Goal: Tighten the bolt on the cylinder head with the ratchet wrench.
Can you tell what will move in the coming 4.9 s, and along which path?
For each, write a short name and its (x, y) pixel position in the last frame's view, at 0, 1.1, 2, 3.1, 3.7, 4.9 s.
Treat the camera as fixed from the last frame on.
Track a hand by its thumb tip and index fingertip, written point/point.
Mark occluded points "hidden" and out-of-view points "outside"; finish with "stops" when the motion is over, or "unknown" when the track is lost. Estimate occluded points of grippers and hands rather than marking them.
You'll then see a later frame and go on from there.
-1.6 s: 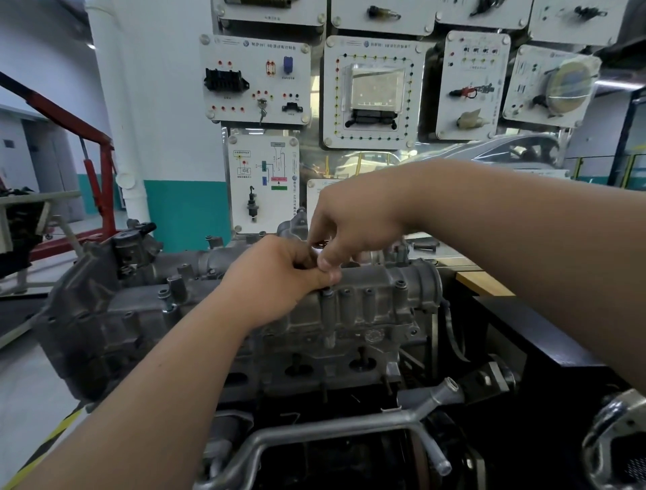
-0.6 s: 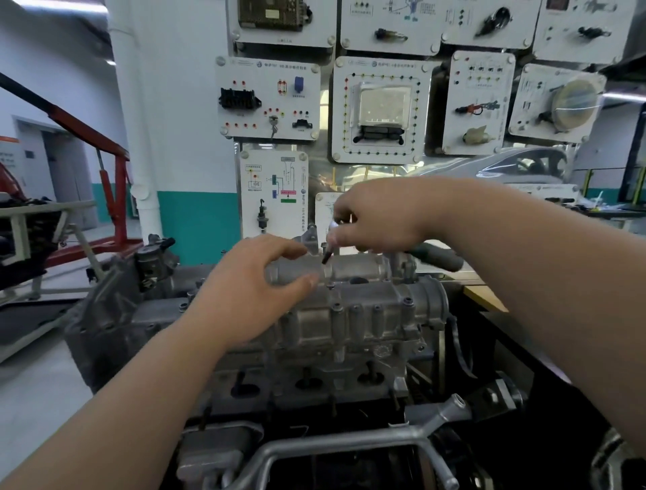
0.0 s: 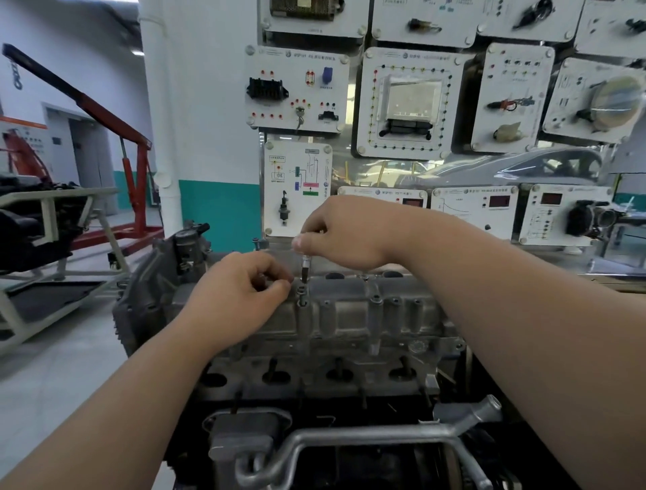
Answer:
ratchet wrench with green handle: (306, 265) (298, 273) (372, 249) (371, 265) (296, 251) (287, 311)
left hand: (289, 282)/(294, 285) (302, 275)/(306, 290) (304, 276)/(303, 282) (303, 268)/(307, 282) (302, 257)/(308, 281) (304, 271)/(303, 281)
right hand: (287, 237)/(304, 252) (285, 261)/(319, 251) (284, 264)/(301, 246) (291, 260)/(317, 253) (294, 262)/(283, 247) (271, 255)/(318, 267)

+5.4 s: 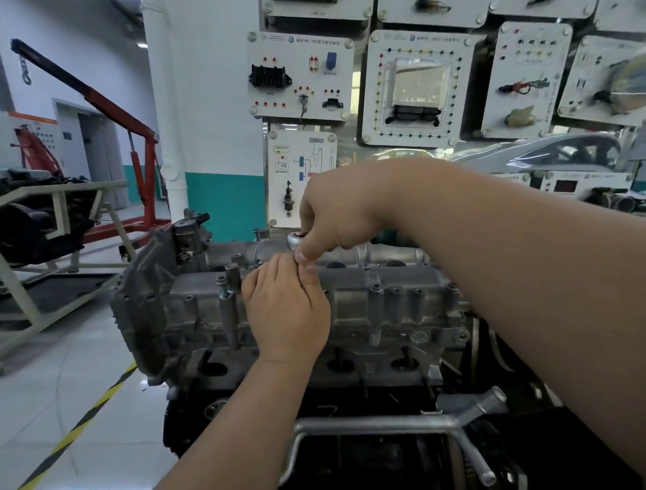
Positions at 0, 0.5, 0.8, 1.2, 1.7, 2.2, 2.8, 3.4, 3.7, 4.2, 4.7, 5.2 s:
ratchet wrench with green handle: (376, 237) (373, 263) (376, 268) (377, 244) (316, 279) (318, 285) (354, 279) (371, 257) (353, 273) (251, 286) (334, 286) (376, 238)
left hand: (296, 257)/(307, 273) (298, 258)/(307, 273) (291, 259)/(307, 277) (295, 256)/(304, 277) (301, 256)/(305, 261) (295, 261)/(304, 265) stops
right hand: (293, 255)/(321, 248) (290, 253)/(334, 251) (294, 255)/(334, 253) (292, 258)/(330, 249) (277, 246)/(321, 250) (279, 247)/(326, 250) (280, 249)/(329, 253) (285, 247)/(326, 243) (277, 254)/(321, 244) (258, 241)/(312, 250) (274, 247)/(322, 250) (287, 251)/(324, 249)

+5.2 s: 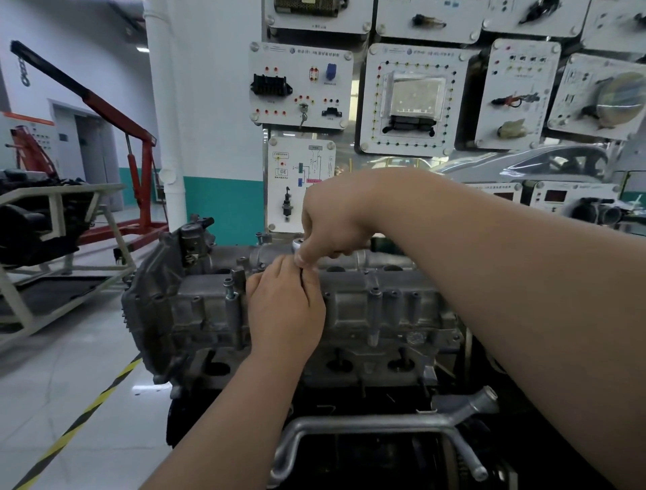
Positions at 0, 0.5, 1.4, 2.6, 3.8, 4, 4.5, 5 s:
ratchet wrench with green handle: (376, 243) (300, 247) (368, 271) (325, 290) (367, 267) (276, 282) (342, 283) (373, 242)
right hand: (292, 255)/(327, 253) (296, 264)/(319, 251) (285, 249)/(331, 253) (275, 250)/(326, 257) (292, 259)/(330, 258) (269, 247)/(315, 259) (281, 256)/(326, 256) (303, 256)/(316, 255)

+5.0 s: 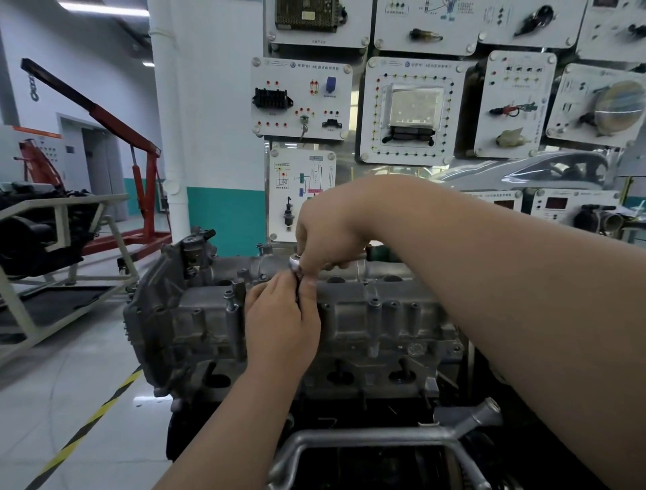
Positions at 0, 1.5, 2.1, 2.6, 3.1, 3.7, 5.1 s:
ratchet wrench with green handle: (371, 254) (315, 301) (355, 300) (302, 261) (372, 268) (372, 274) (298, 263)
left hand: (305, 272)/(312, 289) (300, 271)/(316, 288) (306, 272)/(310, 294) (308, 277)/(310, 296) (303, 277)/(307, 290) (299, 276)/(304, 300) (303, 277)/(308, 292)
right hand: (302, 268)/(316, 267) (281, 259)/(317, 266) (285, 269)/(327, 272) (298, 275)/(320, 265) (293, 272)/(324, 266) (290, 280)/(322, 273) (290, 272)/(322, 263)

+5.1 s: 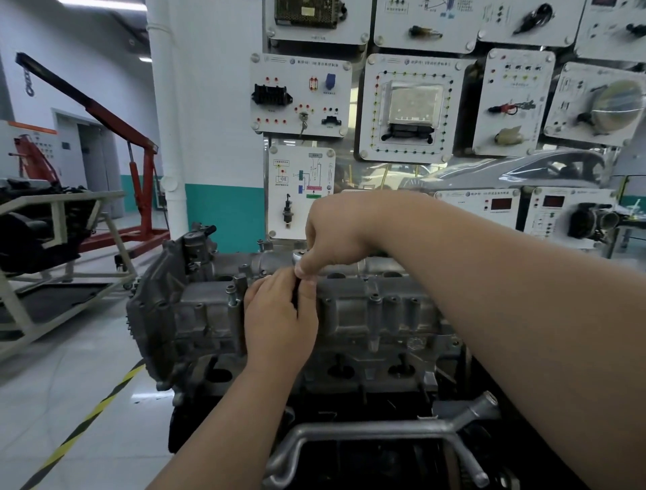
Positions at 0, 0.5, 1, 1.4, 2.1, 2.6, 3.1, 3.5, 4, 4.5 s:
ratchet wrench with green handle: (300, 259) (307, 259) (373, 276) (273, 308) (371, 266) (376, 271) (373, 271) (350, 297) (331, 302) (288, 319)
left hand: (305, 272)/(310, 287) (309, 269)/(312, 289) (310, 273)/(311, 292) (308, 271)/(312, 284) (307, 275)/(311, 289) (308, 274)/(312, 292) (306, 278)/(309, 293) (305, 277)/(308, 289) (306, 278)/(310, 284) (317, 285)/(310, 281)
right hand: (292, 267)/(324, 259) (311, 272)/(331, 261) (304, 277)/(334, 264) (274, 265)/(317, 269) (300, 274)/(321, 267) (301, 278)/(330, 266) (294, 275)/(320, 265) (279, 274)/(319, 270) (283, 270)/(307, 274) (273, 267)/(311, 272)

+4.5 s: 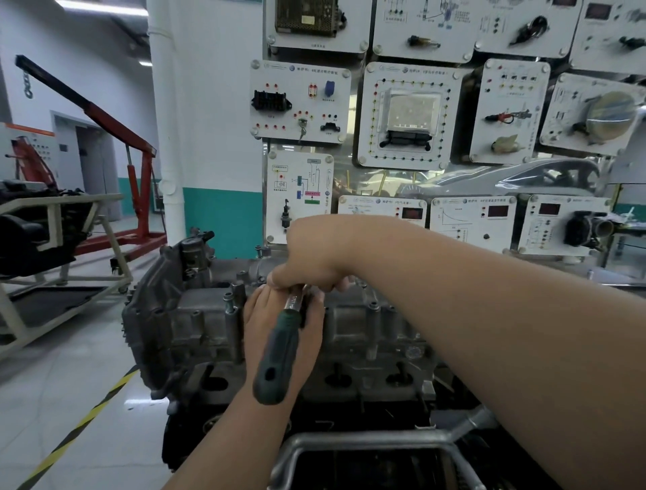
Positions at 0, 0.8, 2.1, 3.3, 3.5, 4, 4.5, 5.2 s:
ratchet wrench with green handle: (286, 327) (301, 268) (302, 267) (301, 266) (337, 312) (304, 266) stops
left hand: (315, 293)/(308, 288) (308, 288)/(306, 302) (305, 283)/(305, 294) (302, 284)/(305, 293) (303, 286)/(302, 292) (305, 283)/(307, 296) (299, 281)/(306, 298) (307, 282)/(308, 297)
right hand: (271, 274)/(310, 280) (290, 284)/(303, 267) (292, 280)/(310, 266) (299, 281)/(295, 253) (281, 275)/(307, 280) (296, 280)/(305, 266) (295, 279)/(304, 267) (303, 283)/(319, 277)

